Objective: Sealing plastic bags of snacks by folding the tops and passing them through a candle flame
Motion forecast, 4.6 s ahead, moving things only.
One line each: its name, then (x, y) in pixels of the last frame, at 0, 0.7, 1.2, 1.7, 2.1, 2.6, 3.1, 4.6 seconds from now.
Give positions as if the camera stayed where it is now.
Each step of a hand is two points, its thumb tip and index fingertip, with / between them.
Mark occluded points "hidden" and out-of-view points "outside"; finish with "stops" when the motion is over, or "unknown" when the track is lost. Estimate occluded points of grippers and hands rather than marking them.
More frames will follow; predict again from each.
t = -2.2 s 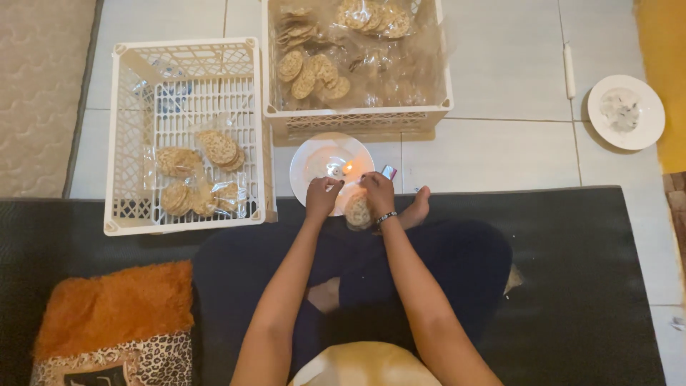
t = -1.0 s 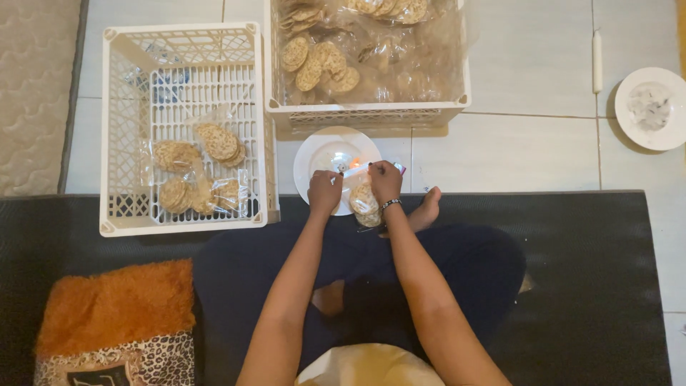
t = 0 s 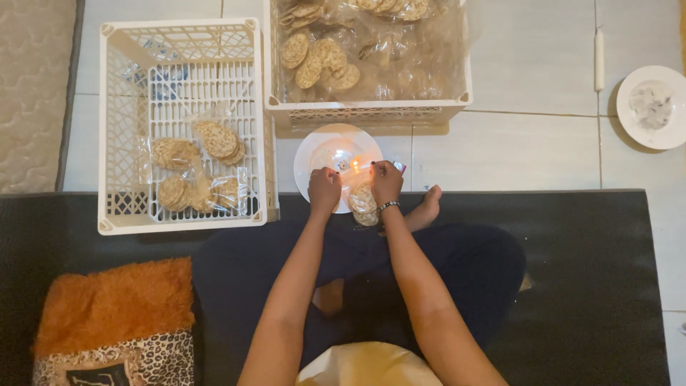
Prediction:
clear plastic bag of round crackers: (362, 199) (360, 201) (359, 205) (367, 210) (373, 220) (377, 220) (379, 220) (370, 217)
left hand: (337, 174)/(335, 175) (328, 182)/(329, 182) (334, 184)/(327, 188) (355, 199)/(357, 197) (361, 218)/(363, 216) (365, 220)/(367, 217) (365, 219)/(367, 217) (357, 210)/(359, 208)
right hand: (374, 163)/(374, 166) (367, 167)/(366, 167) (363, 171)/(364, 174) (383, 189)/(380, 187) (397, 231)/(396, 207) (376, 221)/(378, 206) (373, 226)/(405, 178) (416, 195)/(412, 215)

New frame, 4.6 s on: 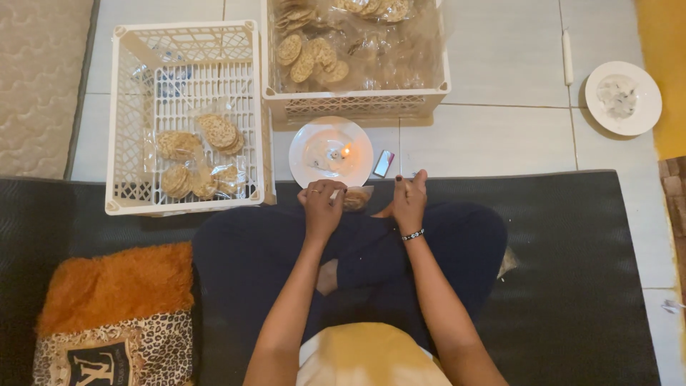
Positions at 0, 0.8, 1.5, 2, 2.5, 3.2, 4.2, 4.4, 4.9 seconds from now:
clear plastic bag of round crackers: (356, 197) (351, 195) (347, 187) stops
left hand: (344, 192)/(345, 189) (335, 172)/(333, 169) (321, 158)/(319, 161) (320, 153)/(317, 158) (322, 152)/(319, 156) (325, 152)/(324, 157) (319, 156)/(317, 160) (321, 157)/(318, 161) (326, 157)/(323, 162)
right hand: (399, 178)/(396, 197) (369, 171)/(368, 170) (361, 159)/(365, 160) (360, 156)/(364, 158) (361, 156)/(364, 157) (368, 162)/(370, 164) (363, 159)/(365, 160) (363, 161)/(366, 162) (368, 163)/(370, 164)

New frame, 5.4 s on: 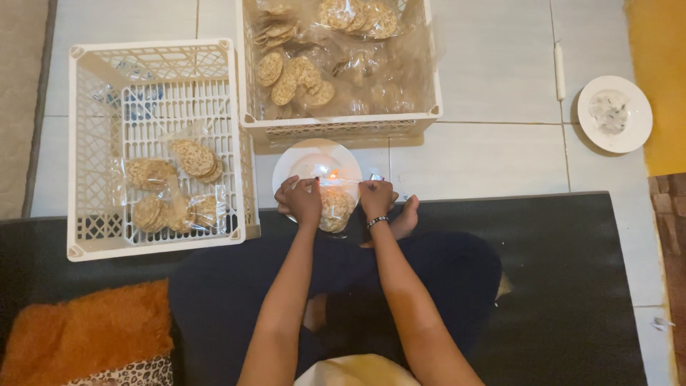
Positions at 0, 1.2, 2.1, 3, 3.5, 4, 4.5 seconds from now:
clear plastic bag of round crackers: (336, 206) (335, 211) (341, 244) stops
left hand: (316, 182)/(313, 185) (309, 192)/(310, 191) (328, 252)/(327, 248) (332, 256)/(325, 247) (331, 254)/(327, 252) (337, 254)/(330, 248) (337, 256)/(333, 248)
right hand: (361, 184)/(364, 187) (359, 187)/(357, 185) (366, 248)/(359, 244) stops

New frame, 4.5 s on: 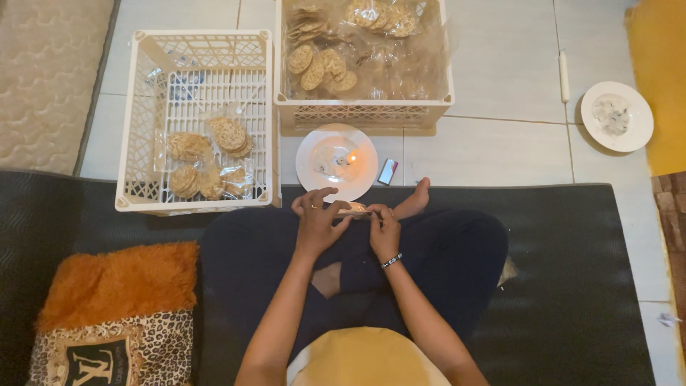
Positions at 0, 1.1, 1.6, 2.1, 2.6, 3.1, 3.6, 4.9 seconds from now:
left hand: (349, 219)/(345, 209) (353, 217)/(353, 203) (352, 217)/(351, 210) (351, 216)/(349, 213) (356, 220)/(354, 199) (352, 214)/(351, 213) (358, 216)/(357, 215) (342, 176)/(332, 168)
right hand: (373, 212)/(367, 209) (363, 214)/(360, 212) (364, 215)/(359, 211) (364, 215)/(359, 212) (367, 214)/(361, 209) (359, 218)/(360, 205) (369, 206)/(368, 208) (366, 178)/(365, 172)

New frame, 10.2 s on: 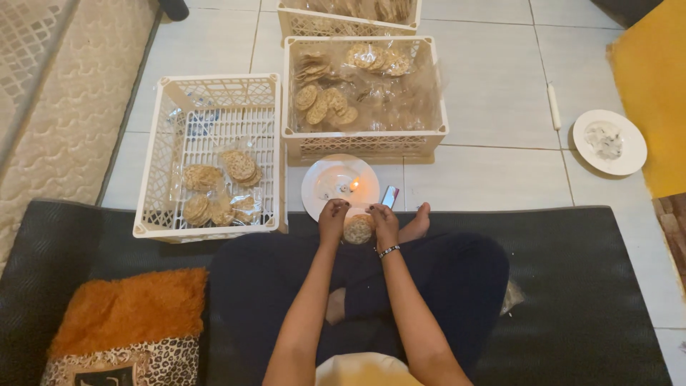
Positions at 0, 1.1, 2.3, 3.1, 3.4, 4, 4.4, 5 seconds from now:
clear plastic bag of round crackers: (358, 225) (347, 222) (333, 202) (336, 200) stops
left hand: (348, 203)/(346, 199) (333, 195)/(336, 191) (337, 170)/(339, 171) (344, 172)/(345, 170) (344, 175)/(346, 171) (345, 174)/(341, 165) stops
right hand: (372, 207)/(372, 205) (361, 209)/(361, 208) (355, 197)/(351, 199) (360, 203)/(356, 204) (361, 203)/(357, 205) (359, 206)/(356, 209) (359, 207)/(356, 212) (357, 208)/(354, 215)

